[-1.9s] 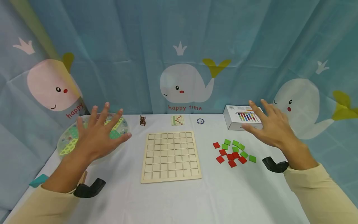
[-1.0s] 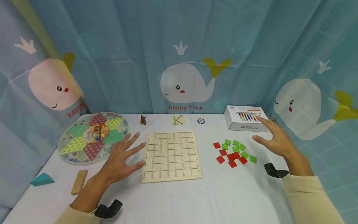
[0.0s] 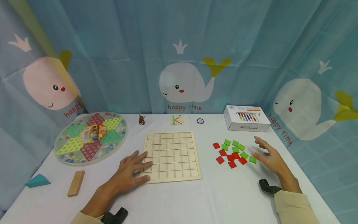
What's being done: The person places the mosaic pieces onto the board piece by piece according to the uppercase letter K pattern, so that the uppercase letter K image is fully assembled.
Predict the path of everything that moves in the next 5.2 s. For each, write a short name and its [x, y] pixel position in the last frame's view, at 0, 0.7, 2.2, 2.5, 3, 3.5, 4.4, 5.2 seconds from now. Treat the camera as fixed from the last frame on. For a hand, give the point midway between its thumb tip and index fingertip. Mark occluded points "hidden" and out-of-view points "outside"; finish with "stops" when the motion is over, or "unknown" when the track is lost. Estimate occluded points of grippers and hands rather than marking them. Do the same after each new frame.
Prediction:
green square mosaic tile: [253, 159] [252, 158] [238, 139] [226, 133] [197, 130] [175, 129] [158, 133] [156, 136]
right hand: [252, 145] [246, 158] [237, 142] [225, 136] [195, 132] [172, 130] [153, 134] [153, 131]

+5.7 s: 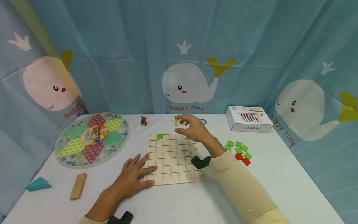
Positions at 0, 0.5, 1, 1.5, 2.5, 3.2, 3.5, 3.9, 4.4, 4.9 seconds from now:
green square mosaic tile: [248, 156] [248, 156] [248, 156] [248, 156] [248, 156] [252, 148] [248, 142] [231, 136] [206, 133] [182, 134]
right hand: [171, 125] [198, 127] [227, 136] [245, 142] [247, 157] [251, 150] [247, 143] [230, 138] [204, 134] [178, 136]

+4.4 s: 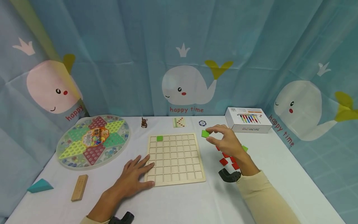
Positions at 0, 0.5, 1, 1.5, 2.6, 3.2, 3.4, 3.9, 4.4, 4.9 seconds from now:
green square mosaic tile: [205, 134] [182, 135] [165, 139] [160, 142] stops
right hand: [203, 135] [178, 137] [162, 140] [156, 143] [180, 133] [220, 134] [231, 134] [241, 139] [243, 149] [247, 148]

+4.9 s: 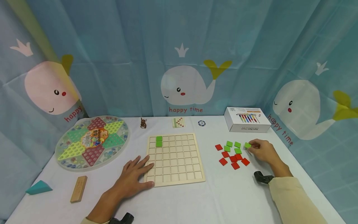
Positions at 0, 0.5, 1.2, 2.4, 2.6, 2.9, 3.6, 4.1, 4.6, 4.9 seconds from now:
green square mosaic tile: [247, 146] [243, 139] [212, 136] [161, 147] [160, 149] stops
right hand: [246, 148] [242, 141] [210, 138] [158, 148] [156, 149] [155, 150] [165, 140] [196, 137] [227, 136] [233, 137]

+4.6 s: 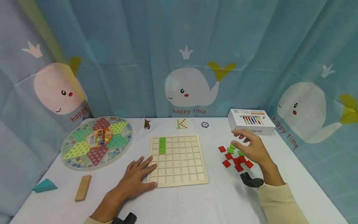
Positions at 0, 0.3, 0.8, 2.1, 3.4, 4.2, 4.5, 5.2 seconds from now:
green square mosaic tile: [241, 147] [241, 147] [241, 146] [243, 138] [188, 141] [164, 152] [163, 155] [162, 157]
right hand: [230, 138] [237, 138] [240, 145] [243, 139] [186, 143] [162, 154] [159, 157] [163, 152]

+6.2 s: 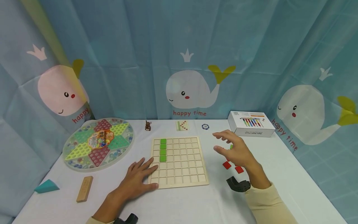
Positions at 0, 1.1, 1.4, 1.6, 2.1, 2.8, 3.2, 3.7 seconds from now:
green square mosaic tile: [242, 154] [242, 154] [242, 154] [242, 152] [244, 145] [228, 143] [213, 145] [192, 148]
right hand: [211, 142] [240, 153] [240, 156] [241, 154] [244, 147] [228, 146] [213, 148] [190, 151]

